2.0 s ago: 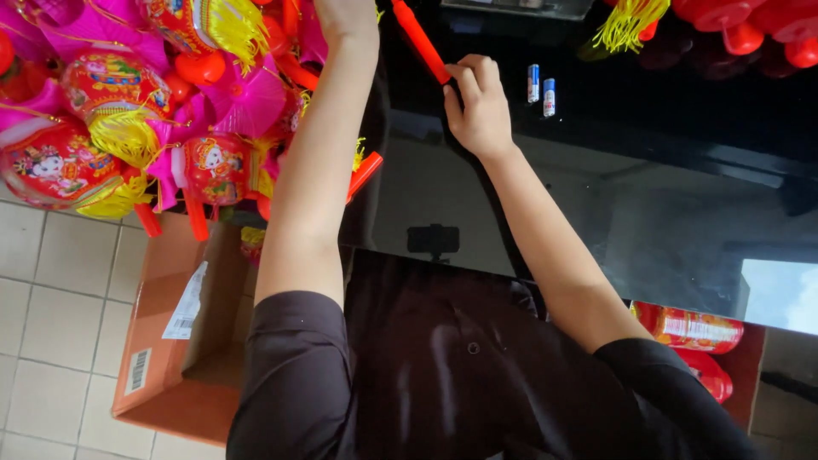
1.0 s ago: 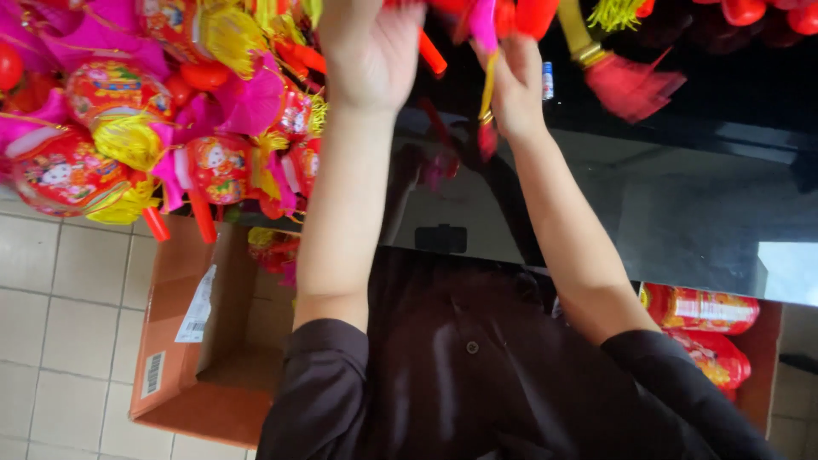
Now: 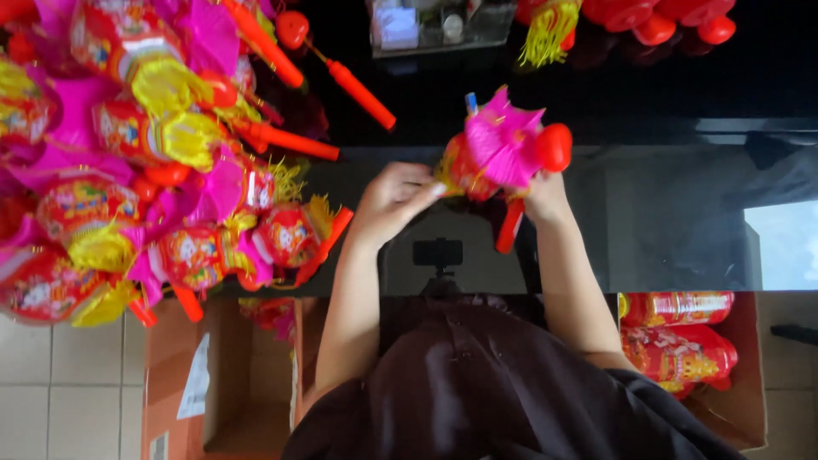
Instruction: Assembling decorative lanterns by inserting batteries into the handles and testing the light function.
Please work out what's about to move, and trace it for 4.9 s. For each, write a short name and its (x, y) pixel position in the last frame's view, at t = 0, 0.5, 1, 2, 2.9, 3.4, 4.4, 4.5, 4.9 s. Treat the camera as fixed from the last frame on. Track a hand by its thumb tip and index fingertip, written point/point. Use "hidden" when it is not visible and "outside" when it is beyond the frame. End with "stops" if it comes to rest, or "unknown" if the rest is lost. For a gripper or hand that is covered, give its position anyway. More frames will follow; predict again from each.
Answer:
red lantern with pink roof and yellow tassel: (492, 153) (471, 146) (465, 149) (474, 129) (452, 119) (448, 111) (453, 117) (453, 117) (468, 115)
red tubular lantern handle: (510, 226) (533, 204) (525, 194) (512, 188) (514, 166) (509, 132) (509, 175) (512, 173) (499, 186)
left hand: (450, 195)/(434, 169) (444, 126)/(438, 119) (410, 116)/(406, 111) (425, 124)/(439, 85) (467, 157)/(438, 95) (464, 150)/(426, 94) (471, 149)/(436, 102) (470, 150)/(434, 102) (460, 154)/(435, 95)
right hand: (480, 193)/(489, 162) (476, 173)/(489, 135) (477, 150)/(492, 103) (483, 144)/(487, 81) (500, 120)/(492, 123) (492, 126)/(515, 58) (488, 147)/(486, 140) (486, 150)/(485, 145) (460, 158)/(474, 147)

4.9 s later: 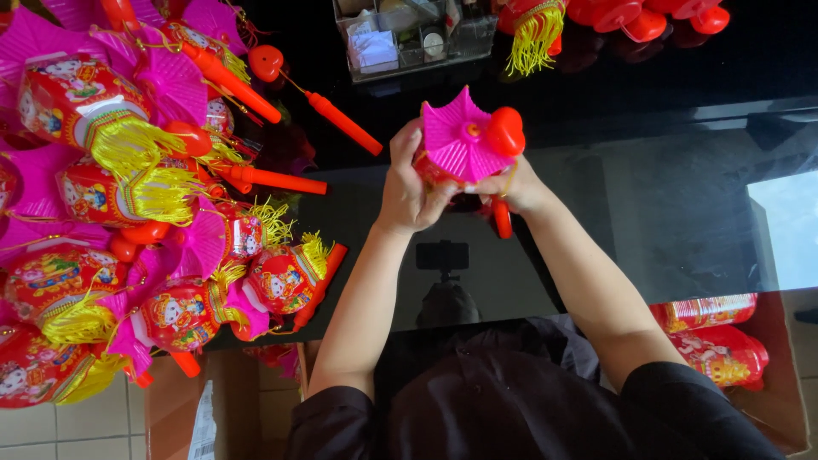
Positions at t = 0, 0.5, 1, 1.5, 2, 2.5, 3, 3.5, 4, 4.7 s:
red lantern with pink roof and yellow tassel: (460, 144) (510, 113) (470, 166) (478, 145) (455, 148) (416, 136) (431, 150) (461, 140) (470, 122) (477, 119)
red tubular lantern handle: (501, 215) (518, 192) (514, 213) (518, 202) (512, 203) (531, 149) (530, 157) (490, 191) stops
left hand: (456, 187)/(423, 127) (448, 168)/(456, 144) (432, 153)/(440, 148) (427, 145)/(425, 121) (465, 194)/(447, 129) (420, 177)/(403, 121) (418, 207)/(418, 130) (471, 197)/(436, 113) (456, 180)/(463, 171) (422, 180)/(430, 180)
right hand: (456, 189)/(470, 176) (481, 167)/(484, 148) (487, 183)/(480, 158) (498, 174)/(480, 144) (489, 150)/(470, 137) (522, 134)/(520, 80) (543, 141)/(508, 98) (483, 162)/(471, 131) (489, 143)/(480, 117) (503, 140)/(486, 114)

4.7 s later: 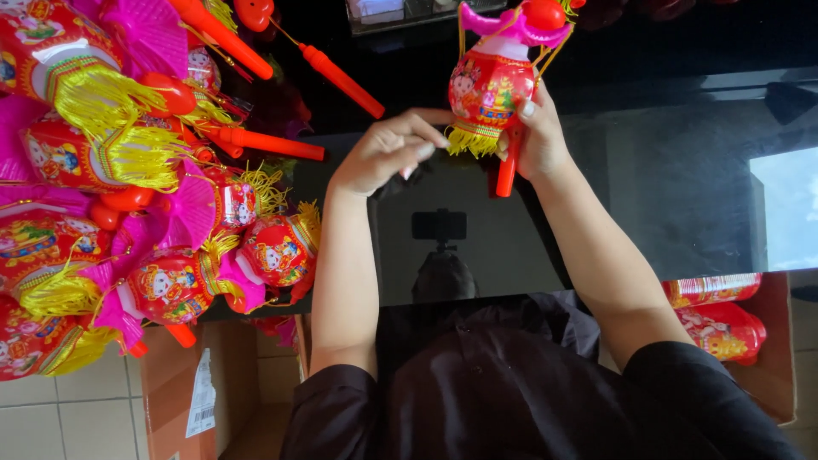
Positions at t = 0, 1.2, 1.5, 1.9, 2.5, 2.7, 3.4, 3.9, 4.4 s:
red lantern with pink roof and yellow tassel: (492, 80) (477, 100) (486, 92) (492, 92) (505, 81) (511, 75) (522, 71) (484, 89) (501, 94)
red tubular lantern handle: (509, 157) (507, 170) (512, 160) (513, 163) (517, 153) (514, 152) (525, 150) (506, 166) (524, 159)
left hand: (429, 148)/(438, 149) (484, 154)/(467, 106) (473, 146)/(482, 146) (473, 181)/(493, 184) (443, 131)/(432, 123) (489, 152)/(461, 111) (475, 155)/(457, 130) (478, 139)/(464, 113) (467, 191)/(480, 182)
right hand: (521, 105)/(501, 75) (479, 140)/(489, 71) (489, 129)/(499, 70) (506, 120)/(502, 69) (523, 109)/(521, 67) (525, 106)/(528, 57) (548, 94)/(527, 63) (488, 125)/(497, 71) (518, 122)/(506, 75)

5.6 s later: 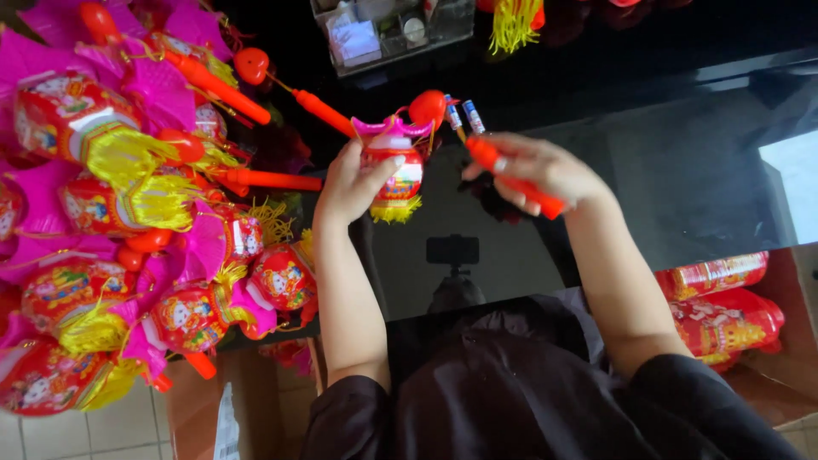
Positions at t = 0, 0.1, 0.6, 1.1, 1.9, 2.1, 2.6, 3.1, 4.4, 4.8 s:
red lantern with pink roof and yellow tassel: (392, 164) (387, 172) (351, 133) stops
red tubular lantern handle: (515, 176) (508, 192) (505, 137) (487, 175) (466, 155) stops
left hand: (404, 162)/(385, 141) (404, 168)/(378, 150) (473, 223)/(471, 188) (463, 156)/(475, 130) (431, 141)/(435, 129) (431, 143)/(435, 132) (425, 140)/(432, 130) stops
right hand: (495, 158)/(469, 143) (491, 179)/(470, 171) (496, 119)/(483, 146) (477, 165)/(471, 182) (478, 170)/(486, 146) (493, 170)/(497, 168) (481, 183)/(490, 155) (485, 171)/(494, 155) (485, 168)/(488, 158) (481, 172)/(486, 152)

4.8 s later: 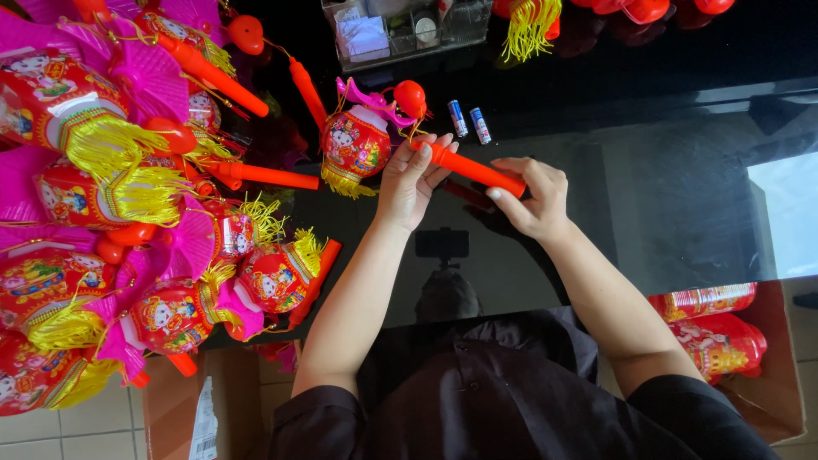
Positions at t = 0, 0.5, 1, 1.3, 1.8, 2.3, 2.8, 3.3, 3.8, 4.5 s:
red tubular lantern handle: (476, 171) (472, 173) (444, 216) (435, 213) (460, 180) (451, 173) (436, 189) (432, 172) (446, 168) (451, 168)
blue and white AA battery: (458, 119) (458, 119) (458, 119) (458, 119) (458, 119) (458, 119) (457, 117) (474, 112) (479, 134) hidden
left hand: (427, 147)/(433, 136) (428, 146)/(434, 136) (430, 145)/(436, 136) (429, 142)/(435, 134) (457, 158)/(452, 146) (451, 155)/(439, 146) (454, 166)/(441, 157) (454, 163)/(435, 148) (472, 180)/(452, 160) (469, 176)/(448, 172)
right hand: (488, 187)/(494, 165) (486, 193)/(492, 176) (477, 188)/(473, 179) (424, 244)/(430, 202) (453, 199)/(471, 173) (482, 141)/(488, 135) (453, 132)/(471, 126) (479, 128)/(485, 117) (495, 126)/(490, 113) (476, 126)/(483, 101)

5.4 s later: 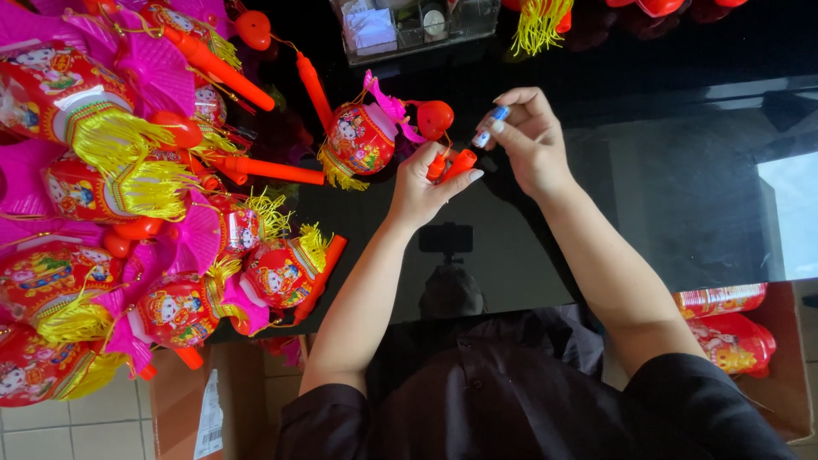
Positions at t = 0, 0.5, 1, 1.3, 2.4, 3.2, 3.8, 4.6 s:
red tubular lantern handle: (458, 167) (457, 166) (457, 167) (457, 166) (494, 151) (485, 168) (485, 156) (479, 150)
blue and white AA battery: (491, 126) (479, 135) (477, 135) (480, 133) hidden (473, 152) hidden hidden
left hand: (477, 172)/(460, 161) (471, 171)/(457, 161) (474, 172)/(459, 161) (472, 171)/(458, 161) (439, 156)/(443, 158) (466, 125)/(465, 110) (476, 141)/(466, 121) (479, 145)/(469, 116)
right hand: (492, 125)/(502, 100) (480, 138)/(491, 112) (479, 137)/(489, 113) (485, 134)/(493, 110) (513, 100)/(492, 111) (473, 178)/(486, 155) (478, 165)/(487, 141) (482, 163)/(489, 146)

